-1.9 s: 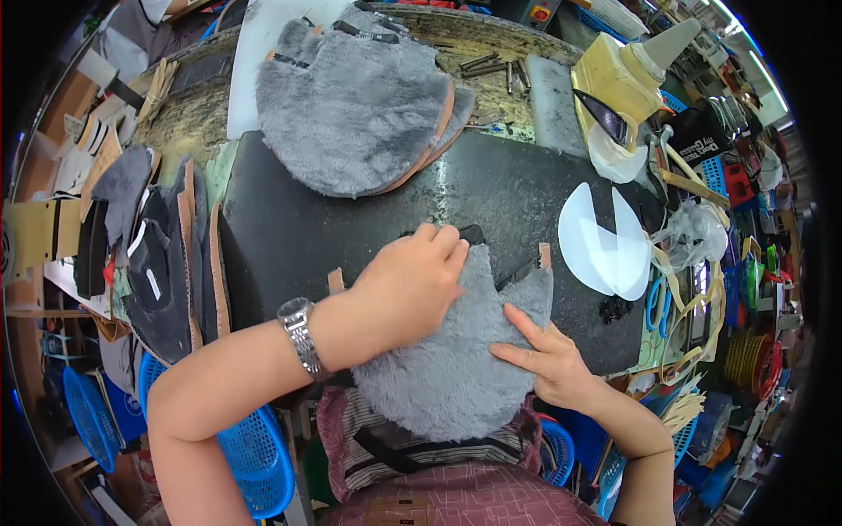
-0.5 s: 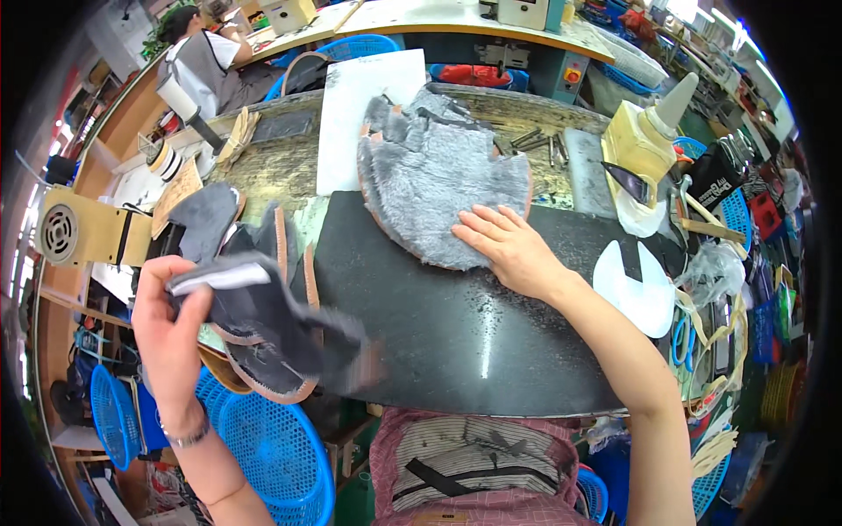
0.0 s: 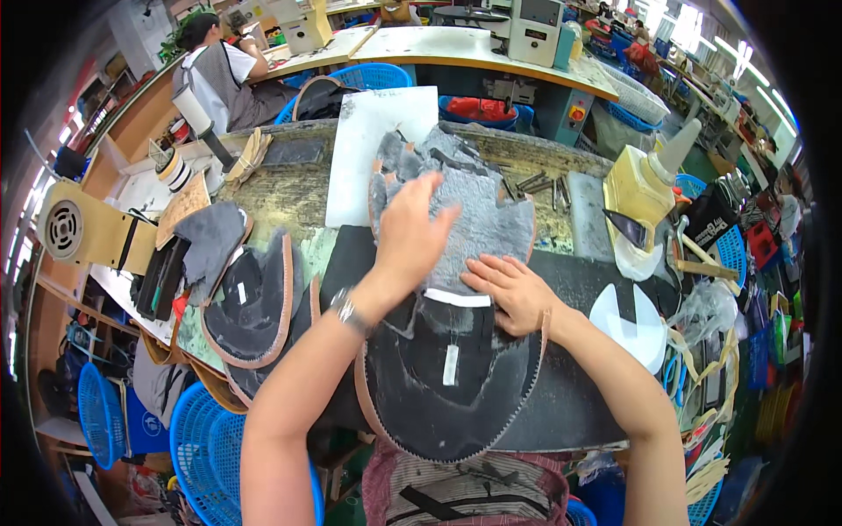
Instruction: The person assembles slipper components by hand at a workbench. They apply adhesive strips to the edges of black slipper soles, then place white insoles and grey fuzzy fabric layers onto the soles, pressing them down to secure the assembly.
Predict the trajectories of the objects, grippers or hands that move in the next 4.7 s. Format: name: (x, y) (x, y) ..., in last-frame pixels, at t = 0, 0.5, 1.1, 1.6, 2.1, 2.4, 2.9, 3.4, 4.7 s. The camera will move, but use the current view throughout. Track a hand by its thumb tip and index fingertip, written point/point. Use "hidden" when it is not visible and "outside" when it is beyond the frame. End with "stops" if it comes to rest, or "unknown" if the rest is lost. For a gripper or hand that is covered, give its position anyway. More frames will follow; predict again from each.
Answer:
grey fur-lined slipper upper: (458, 231) (456, 241) (434, 214) (448, 218) stops
grey fur-lined slipper upper: (450, 372) (450, 372) (450, 372) (456, 388) (519, 451) (504, 363) (504, 363) (504, 363) (488, 418)
white crescent insert: (609, 326) (609, 326) (609, 326) (594, 325) (663, 299) (551, 386) (503, 405) (500, 407) (480, 484)
left hand: (452, 207)/(435, 175) (476, 179)/(476, 173) (409, 123)/(400, 92) (423, 363)/(433, 306) (505, 416)/(508, 375) (517, 330)/(522, 282) (464, 395)/(465, 350) (465, 329)/(460, 280) (476, 370)/(484, 352)
right hand: (495, 312)/(464, 273) (495, 330)/(463, 287) (513, 310)/(513, 273) (596, 359)/(620, 339) (659, 325)/(650, 313) (587, 399)/(576, 385) (537, 393)/(535, 376) (548, 324)/(562, 302) (529, 380)/(524, 359)

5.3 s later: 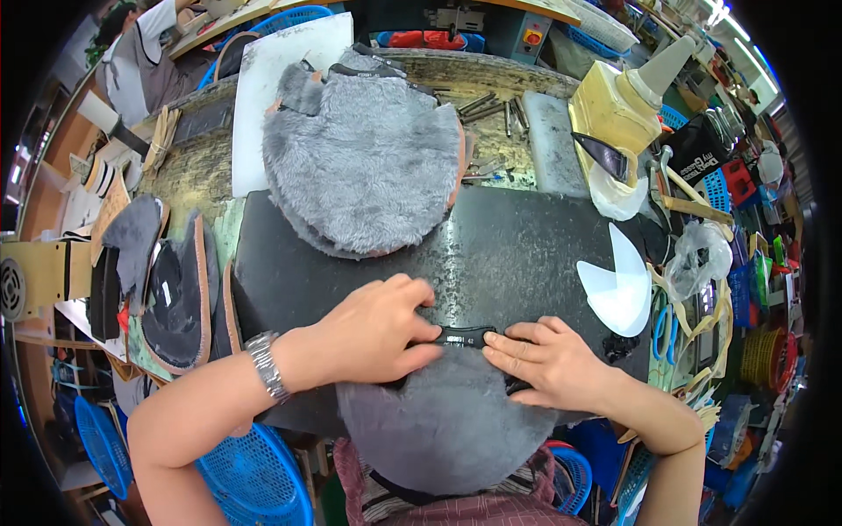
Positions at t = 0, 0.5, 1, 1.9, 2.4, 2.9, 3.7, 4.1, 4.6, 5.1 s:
grey fur-lined slipper upper: (445, 414) (434, 406) (451, 398) (365, 143) stops
grey fur-lined slipper upper: (175, 297) (175, 297) (175, 297) (177, 299) (170, 289) (149, 285) (369, 318) (369, 318) (369, 318) (376, 319)
white crescent insert: (631, 274) (631, 274) (631, 274) (631, 274) (620, 268) (644, 275) (771, 295) (490, 348) (387, 370) (392, 369)
white crescent insert: (603, 297) (603, 297) (603, 297) (603, 297) (603, 297) (603, 297) (575, 313) (569, 321) stops
left hand: (421, 351)/(439, 321) (441, 338)/(458, 317) (456, 404)/(467, 338) (150, 280)/(149, 254) (148, 268)/(140, 266) (83, 268)/(68, 237) (564, 259)/(553, 229) (385, 370)/(370, 285) (332, 357)/(310, 300) (344, 239)/(312, 194)
right hand: (522, 398)/(492, 351) (516, 435)/(486, 426) (522, 430)/(508, 400) (549, 309)/(559, 268) (614, 256)/(612, 243) (654, 269)/(642, 248) (772, 302)/(778, 281) (542, 337)/(541, 312) (436, 360)/(440, 341) (415, 241)/(450, 244)

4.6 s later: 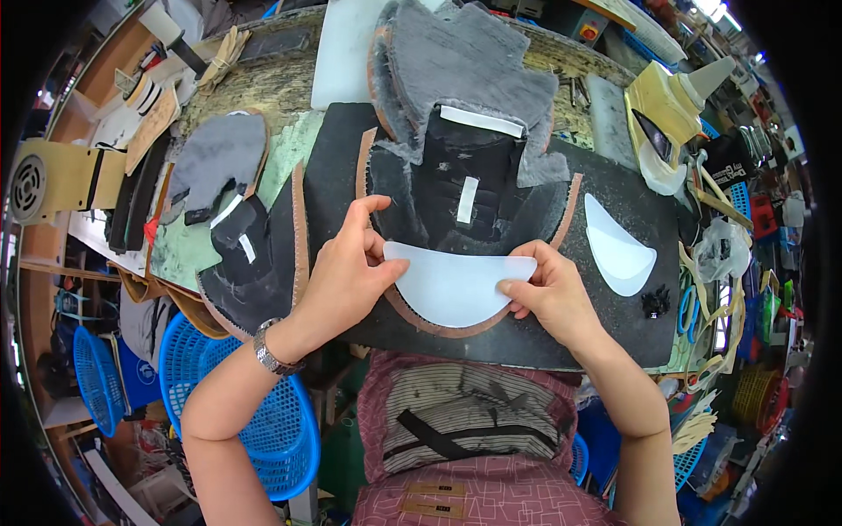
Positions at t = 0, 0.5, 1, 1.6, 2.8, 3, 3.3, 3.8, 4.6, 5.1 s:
grey fur-lined slipper upper: (464, 221) (466, 222) (519, 316) (479, 344) (488, 321) (483, 321) (490, 320) (485, 333) (480, 316) (481, 317)
white crescent insert: (457, 285) (458, 287) (480, 370) hidden hidden hidden hidden hidden hidden hidden
left hand: (402, 265)/(387, 206) (445, 145)/(414, 103) (482, 301)/(495, 263) (448, 256)/(456, 233) (451, 234)/(448, 222) (466, 250)/(492, 227) (495, 282)/(494, 230) (515, 286)/(497, 233) (526, 310)/(530, 250) (523, 351)/(549, 303)
right hand: (504, 282)/(506, 266) (503, 164)/(530, 175) (574, 291)/(577, 260) (527, 274)/(514, 244) (570, 301)/(570, 247) (546, 359)/(520, 338) (548, 365)/(524, 338) (553, 378)/(526, 343) (572, 311)/(567, 302) (563, 334)/(560, 312)

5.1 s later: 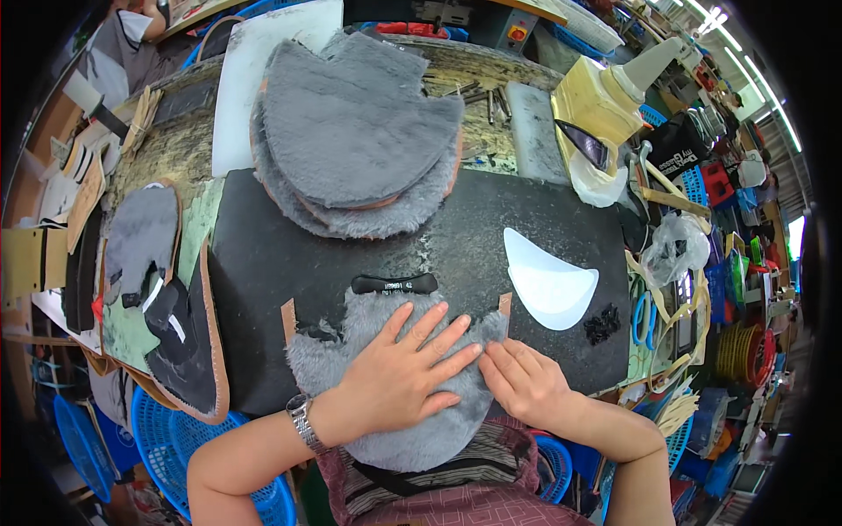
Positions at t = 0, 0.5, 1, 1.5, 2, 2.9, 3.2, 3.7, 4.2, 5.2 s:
grey fur-lined slipper upper: (401, 379) (404, 380) (404, 380) (410, 384) (296, 79) (291, 119) stops
grey fur-lined slipper upper: (184, 339) (184, 339) (184, 339) (184, 339) (202, 323) (349, 314) stops
white crescent insert: (547, 284) (547, 284) (547, 284) (547, 284) (547, 284) (599, 326) (635, 286) (657, 467) hidden hidden
white crescent insert: hidden hidden hidden hidden hidden (573, 318) (554, 422) (343, 332) (470, 419) (374, 386)
left hand: (454, 402)/(475, 352) (444, 429)/(468, 390) (444, 376)/(426, 312) (467, 359)/(466, 321) (166, 298)/(143, 284) (574, 313)/(582, 304) (526, 396)/(557, 387) (299, 293)/(299, 306) (463, 405)/(460, 394) (284, 321)/(263, 274)
right hand: (497, 378)/(490, 358) (476, 309)/(476, 294) (475, 350)/(456, 327) (464, 448)/(445, 437) (368, 163)/(318, 120) (608, 324)/(604, 314) (682, 287)/(671, 284) (656, 483)/(655, 481) (583, 385)/(579, 345) (430, 308)/(445, 284)

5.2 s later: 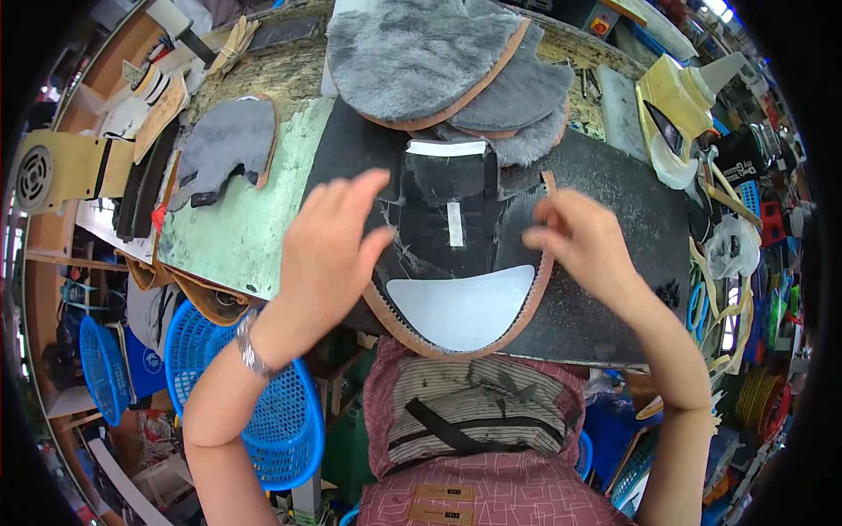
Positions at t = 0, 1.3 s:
grey fur-lined slipper upper: (455, 247) (544, 357)
white crescent insert: (460, 310) (505, 406)
left hand: (390, 225)/(384, 170) (502, 370)/(524, 342)
right hand: (529, 239)/(546, 219) (583, 401)/(583, 355)

